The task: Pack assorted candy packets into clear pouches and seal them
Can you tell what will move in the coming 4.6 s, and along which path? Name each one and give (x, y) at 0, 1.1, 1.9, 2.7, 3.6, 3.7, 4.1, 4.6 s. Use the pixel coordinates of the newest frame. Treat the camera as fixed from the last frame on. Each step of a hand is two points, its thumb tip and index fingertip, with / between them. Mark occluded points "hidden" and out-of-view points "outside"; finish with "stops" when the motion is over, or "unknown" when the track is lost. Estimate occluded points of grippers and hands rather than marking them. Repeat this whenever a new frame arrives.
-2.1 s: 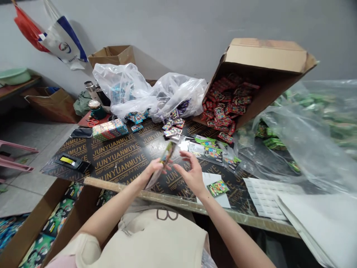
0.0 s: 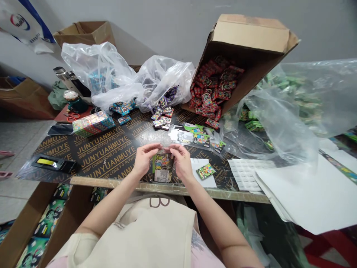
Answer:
clear pouch with green printed card: (162, 165) (151, 157) (141, 166) (137, 165) (139, 167) (138, 166) (139, 164) (142, 162)
blue candy packet stack: hidden hidden hidden (137, 144) (165, 166) (164, 167) (163, 166) hidden
handful of blue candy packets: hidden hidden hidden (141, 133) (148, 138) stops
left hand: (160, 151)/(160, 146) (141, 143)/(140, 143) (120, 166)/(120, 162) (132, 148)/(132, 144) (147, 181)/(154, 161) (148, 180)/(156, 161) (149, 175)/(155, 152) (153, 173)/(155, 148)
right hand: (170, 148)/(168, 149) (150, 139)/(146, 137) unknown

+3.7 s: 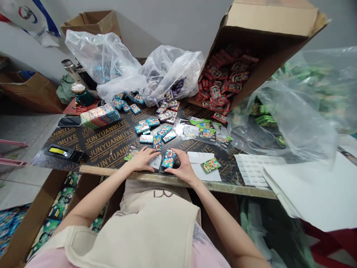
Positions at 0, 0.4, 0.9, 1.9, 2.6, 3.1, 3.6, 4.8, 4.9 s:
clear pouch with green printed card: (144, 158) (145, 156) (148, 154) (142, 154) (148, 155) (150, 161) (150, 160) (146, 159) (146, 159)
red candy packet stack: hidden hidden hidden hidden hidden (218, 97) (194, 113) (170, 160) (170, 160)
left hand: (153, 171)/(161, 153) (154, 167)/(160, 144) (158, 164)/(160, 140) (157, 160)/(157, 135) (159, 163)/(157, 135) (162, 165)/(169, 151) (162, 165)/(168, 151) (168, 150)/(166, 149) (168, 150)/(166, 149)
right hand: (166, 168)/(171, 149) (166, 167)/(168, 151) (168, 152)/(167, 140) (168, 157)/(165, 139) (166, 163)/(168, 144) (207, 103)/(224, 90) (192, 118)/(196, 110) (169, 171)/(169, 148) (169, 171)/(169, 148)

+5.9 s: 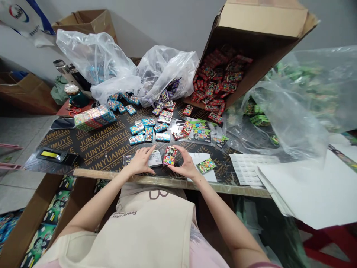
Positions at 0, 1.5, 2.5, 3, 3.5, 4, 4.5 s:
green candy packet stack: hidden hidden (238, 119) (248, 125) (177, 150) (161, 146) (181, 149)
left hand: (156, 174)/(156, 146) (154, 168)/(156, 144) (155, 165)/(158, 151) (156, 164)/(158, 151) (182, 156)/(178, 153) (165, 147)/(160, 139) (163, 155)/(161, 147)
right hand: (169, 165)/(173, 147) (166, 169)/(166, 147) (237, 125)/(244, 116) (239, 129)/(255, 118) (178, 161)/(180, 142) (173, 164)/(184, 142) (175, 157)/(184, 141)

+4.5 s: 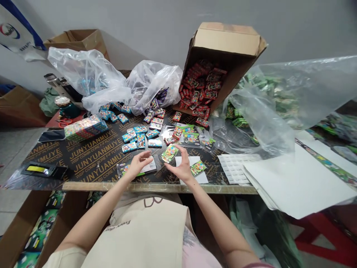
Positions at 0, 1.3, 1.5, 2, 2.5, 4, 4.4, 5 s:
clear pouch with green printed card: (137, 167) (137, 165) (138, 163) (140, 160) (151, 162) (157, 164) (158, 164) (154, 165)
green candy packet stack: (170, 153) (162, 158) (158, 158) (158, 157) hidden hidden hidden hidden
left hand: (154, 160)/(151, 153) (143, 175)/(144, 152) (144, 174)/(143, 149) (147, 171)/(145, 144) (144, 148)/(150, 149) (155, 153)/(157, 156) (155, 153)/(157, 155) (153, 153)/(154, 155)
right hand: (165, 161)/(172, 145) (163, 166)/(165, 152) (163, 166)/(165, 149) (157, 167)/(156, 142) (158, 143)/(156, 144) (185, 150)/(183, 149) (185, 159)/(184, 160) (163, 146)/(167, 147)

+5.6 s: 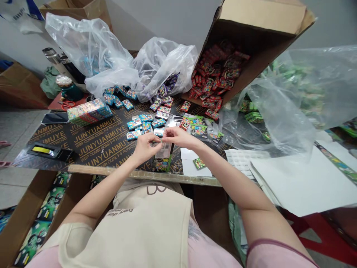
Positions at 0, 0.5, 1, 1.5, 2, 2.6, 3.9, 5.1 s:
clear pouch with green printed card: (163, 156) (160, 151) (130, 154) (143, 151) (159, 155) (161, 155) (158, 156) (95, 133)
left hand: (162, 143)/(161, 144) (149, 140)/(147, 140) (143, 163)/(154, 150) (153, 141)/(153, 137) (158, 140)/(156, 140) (159, 144)/(157, 147) (160, 147)/(156, 148) (106, 137)/(109, 130)
right hand: (160, 140)/(166, 139) (183, 134)/(182, 129) (196, 151)/(195, 151) (200, 149)/(199, 149) (164, 140)/(169, 133) (173, 146)/(173, 143) (156, 145)/(164, 144) (171, 142)/(171, 141)

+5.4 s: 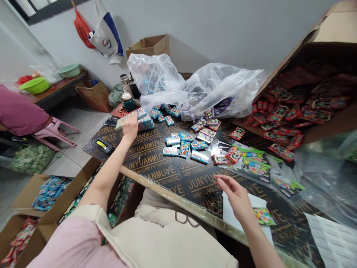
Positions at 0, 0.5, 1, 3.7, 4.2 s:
clear pouch with green printed card: hidden (266, 166) (253, 162) (207, 170) (202, 180)
right hand: (218, 180)/(216, 178) (264, 190)/(261, 186) (262, 185)/(248, 164) (203, 188)/(207, 182) (205, 191)/(207, 174)

